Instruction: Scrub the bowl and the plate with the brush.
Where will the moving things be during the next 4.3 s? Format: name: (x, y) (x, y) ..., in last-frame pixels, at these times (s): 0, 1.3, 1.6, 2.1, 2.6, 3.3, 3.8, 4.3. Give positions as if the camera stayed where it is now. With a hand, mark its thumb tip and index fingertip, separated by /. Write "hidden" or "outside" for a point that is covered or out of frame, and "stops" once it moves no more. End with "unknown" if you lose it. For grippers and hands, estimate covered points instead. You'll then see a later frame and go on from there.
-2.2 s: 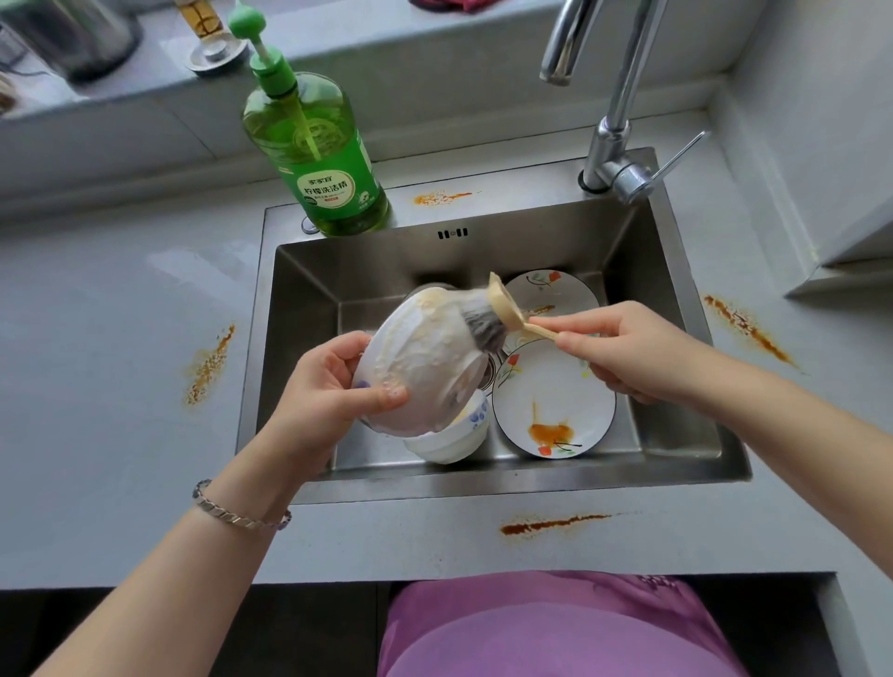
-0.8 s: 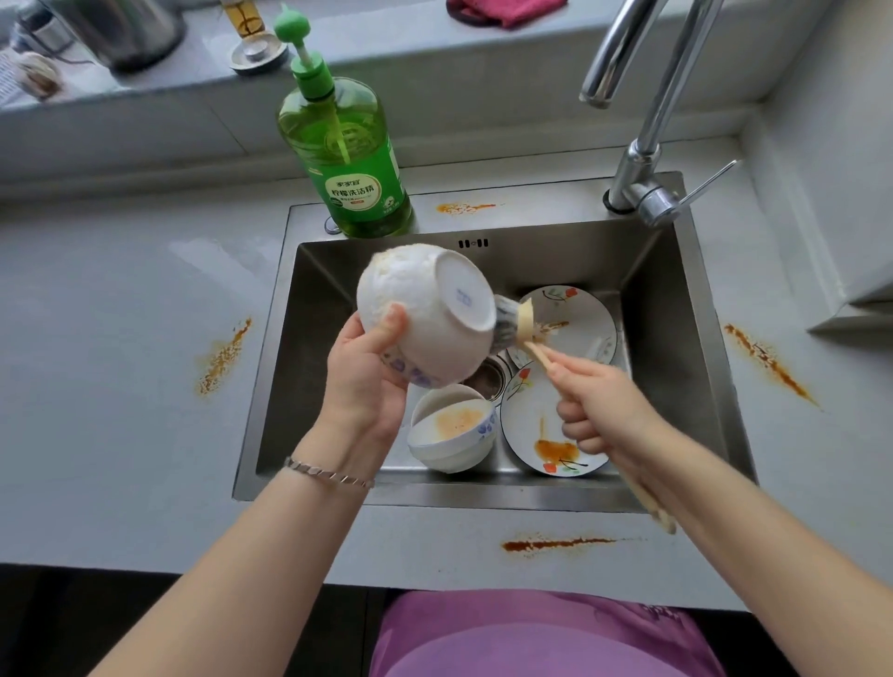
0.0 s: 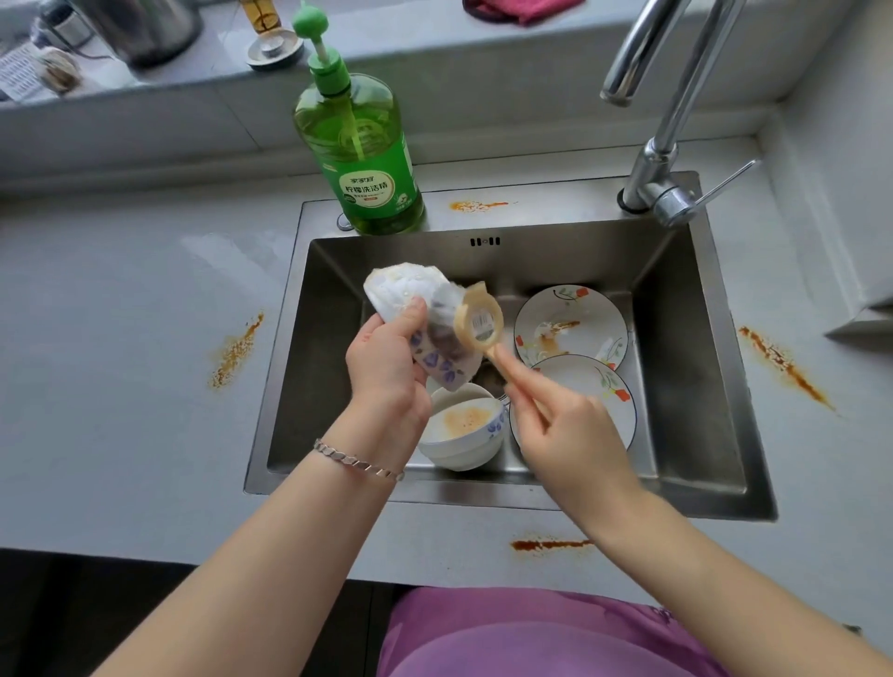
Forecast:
white bowl with blue flowers: (421, 318) (423, 288) (428, 271) (456, 286) (440, 359) (438, 368) (417, 366) (379, 389)
beige long-handled dish brush: (479, 324) (502, 349) (498, 364) (539, 349) (509, 364) (506, 373) (487, 364) (514, 380)
left hand: (420, 302)/(422, 291) (450, 301)/(424, 282) (453, 281)/(411, 256) (454, 294)/(419, 269) (438, 357)/(417, 326) (434, 358)/(419, 326) (412, 363)/(402, 339) (376, 404)/(374, 400)
right hand: (506, 391)/(488, 340) (520, 414)/(510, 366) (512, 421)/(497, 379) (545, 394)/(532, 363) (533, 408)/(519, 367) (528, 405)/(513, 373) (520, 393)/(497, 366) (534, 411)/(522, 389)

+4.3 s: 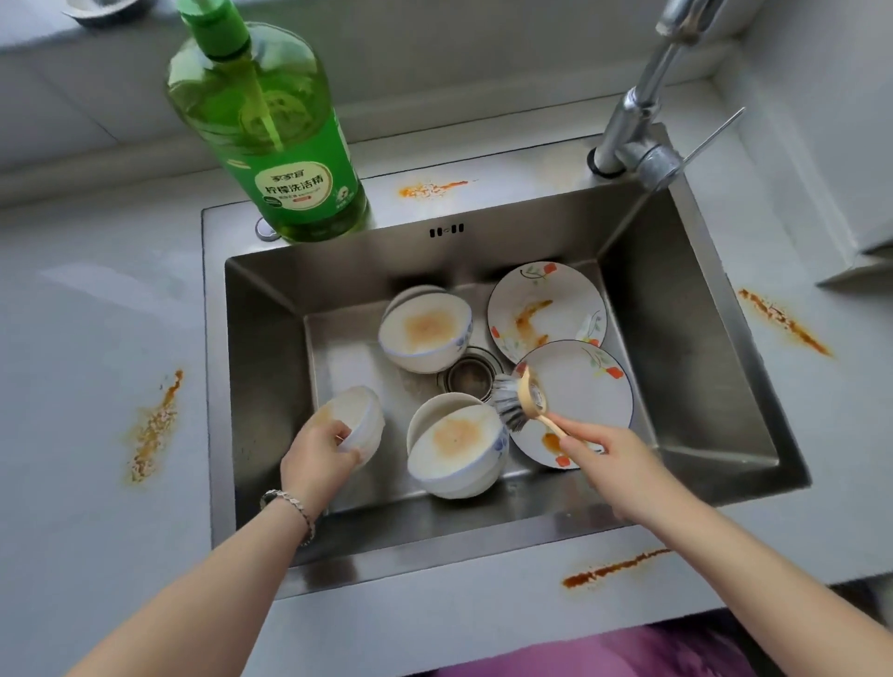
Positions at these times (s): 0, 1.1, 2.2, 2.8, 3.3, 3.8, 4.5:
white bowl with blue flowers: (352, 423) (346, 453) stops
beige long-handled dish brush: (527, 396) (598, 405) (743, 296) (520, 420) (589, 331) (590, 461) (562, 484)
white plate with orange flowers: (573, 396) (573, 396) (582, 370) (539, 391) (556, 416) (541, 417) (543, 431)
left hand: (357, 447)/(353, 442) (474, 405)/(483, 392) (516, 420)/(516, 367) (506, 487)/(477, 399) (519, 514)/(482, 408) (512, 510)/(486, 419) (504, 510)/(438, 386)
right hand: (559, 430)/(537, 405) (622, 438)/(605, 409) (786, 345)/(763, 308) (592, 431)/(528, 409) (654, 363)/(594, 344) (669, 486)/(604, 470) (644, 513)/(585, 501)

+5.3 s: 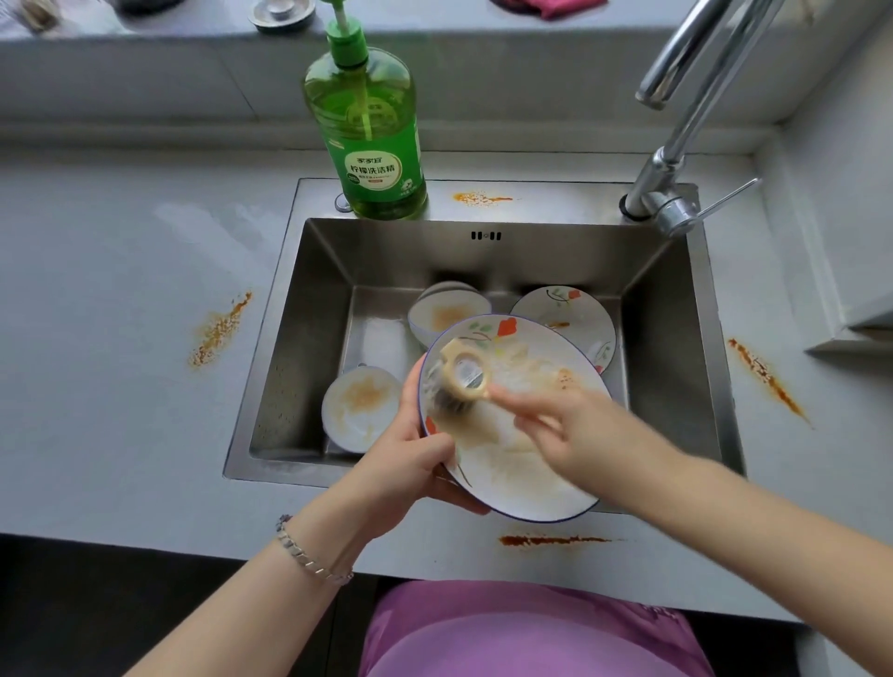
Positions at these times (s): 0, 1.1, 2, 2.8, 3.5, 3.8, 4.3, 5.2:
beige long-handled dish brush: (465, 374) (519, 337) (542, 357) (451, 395) (475, 441) (542, 348) (596, 308) (688, 464)
white plate with orange flowers: (512, 419) (498, 407) (489, 372) (486, 369) (464, 373) (484, 412) (471, 388) (547, 378)
left hand: (462, 455)/(455, 349) (449, 446)/(431, 335) (447, 429)/(423, 311) (441, 434)/(415, 319) (410, 430)/(402, 325) (429, 453)/(425, 340) (413, 435)/(405, 340) (519, 442)/(588, 411)
right hand: (515, 409)/(475, 378) (566, 371)/(526, 338) (585, 397)/(546, 366) (504, 430)/(460, 404) (530, 466)/(485, 453) (595, 359)/(553, 334) (615, 363)/(608, 317) (620, 382)/(612, 382)

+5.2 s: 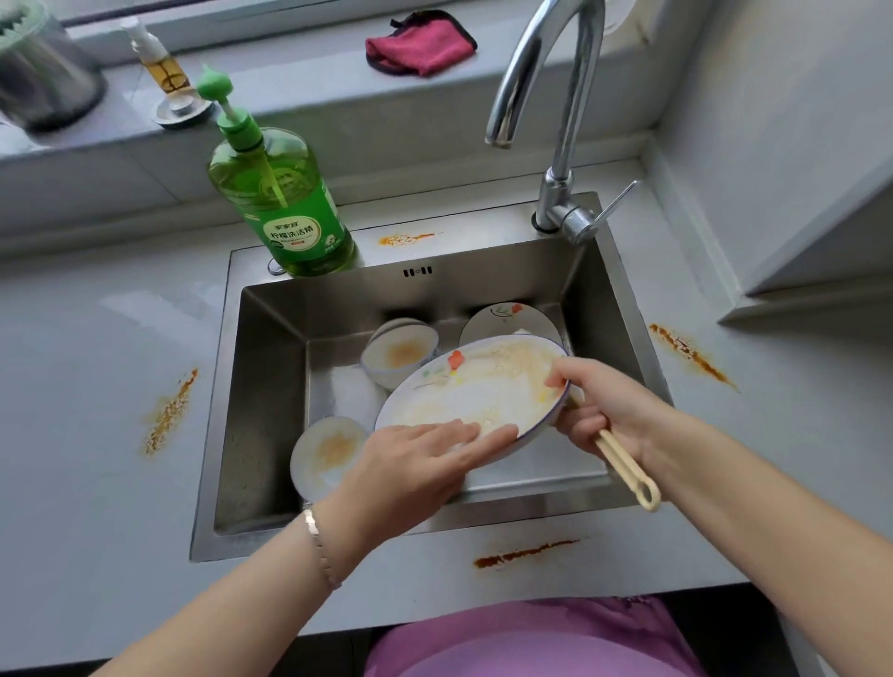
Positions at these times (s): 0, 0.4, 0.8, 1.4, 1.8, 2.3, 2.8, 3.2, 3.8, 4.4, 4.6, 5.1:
beige long-handled dish brush: (614, 452) (526, 292) (438, 342) (474, 322) (520, 322) (486, 288) (467, 315) (426, 365) (420, 341) (465, 326) (471, 342) (422, 381)
white plate with orange flowers: (473, 398) (446, 370) (419, 406) (398, 392) (412, 390) (450, 417) (424, 416) (403, 422) (390, 415) (374, 388) stops
left hand: (460, 464)/(506, 423) (446, 409)/(439, 313) (424, 412)/(409, 328) (400, 408)/(364, 324) (398, 414)/(343, 338) (423, 414)/(409, 353) (426, 423)/(415, 360) (407, 420)/(393, 356) (391, 411)/(367, 357) (369, 391)/(340, 335) (371, 384)/(342, 328) (367, 374)/(325, 311)
right hand: (541, 388)/(535, 389) (554, 329)/(537, 297) (477, 393)/(446, 356) (499, 366)/(479, 339) (486, 384)/(509, 327) (505, 399)/(498, 301) (506, 381)/(476, 336) (478, 420)/(440, 386) (477, 393)/(445, 356) (504, 372)/(481, 337) (501, 373)/(481, 343) (470, 439)/(433, 401)

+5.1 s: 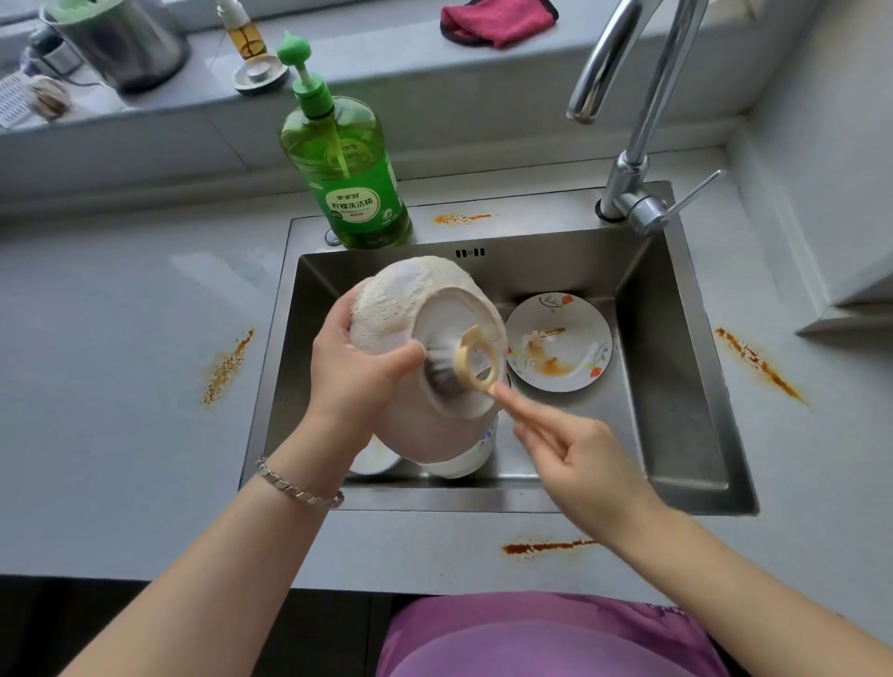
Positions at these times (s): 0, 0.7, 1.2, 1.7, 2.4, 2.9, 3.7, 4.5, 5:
beige long-handled dish brush: (473, 362) (493, 330) (483, 380) (447, 355) (484, 358) (478, 368) (524, 311) (543, 328) (466, 335)
white plate with orange flowers: (427, 359) (427, 391) (406, 382) (424, 407) (392, 359) (375, 320) (416, 368) (437, 380) (438, 437)
left hand: (419, 349)/(383, 282) (414, 371)/(379, 287) (393, 367)/(354, 290) (406, 383)/(368, 315) (361, 335)/(300, 302) (361, 304)/(281, 281) (385, 354)/(342, 283) (410, 375)/(374, 300) (433, 421)/(422, 347)
right hand: (516, 425)/(484, 382) (523, 382)/(495, 339) (527, 421)/(491, 386) (499, 400)/(459, 366) (515, 413)/(490, 372) (504, 422)/(482, 379) (556, 354)/(538, 318) (571, 373)/(552, 341) (518, 375)/(491, 343)

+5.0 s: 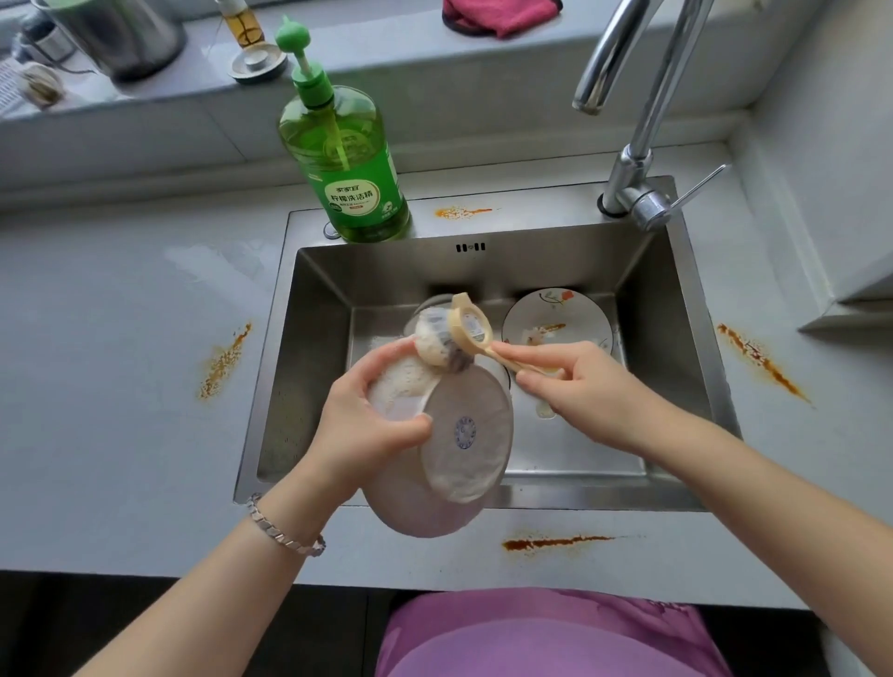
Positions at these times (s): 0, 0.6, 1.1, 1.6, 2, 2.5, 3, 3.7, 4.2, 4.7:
beige long-handled dish brush: (467, 329) (509, 353) (496, 322) (485, 329) (484, 335) (526, 343) (615, 350) (633, 333) (607, 314) (542, 346)
white plate with orange flowers: (438, 433) (377, 377) (370, 330) (377, 337) (374, 345) stops
white plate with orange flowers: (557, 322) (557, 322) (557, 322) (557, 322) (557, 322) (557, 322) (555, 335) (564, 341) (535, 338) (494, 382)
left hand: (434, 417)/(424, 342) (380, 366)/(364, 332) (368, 344)/(357, 301) (373, 351)/(357, 355) (387, 364)/(377, 369) (399, 358)/(393, 339) (519, 356)/(512, 344) (523, 365)/(516, 336) (480, 385)/(495, 348) (448, 436)/(449, 359)
right hand: (521, 370)/(493, 338) (538, 382)/(514, 357) (519, 352)/(501, 331) (507, 355)/(489, 335) (507, 362)/(488, 341) (549, 375)/(531, 353) (633, 384)/(614, 360) (651, 373)/(636, 341) (646, 347)/(613, 319) (589, 369)/(545, 348)

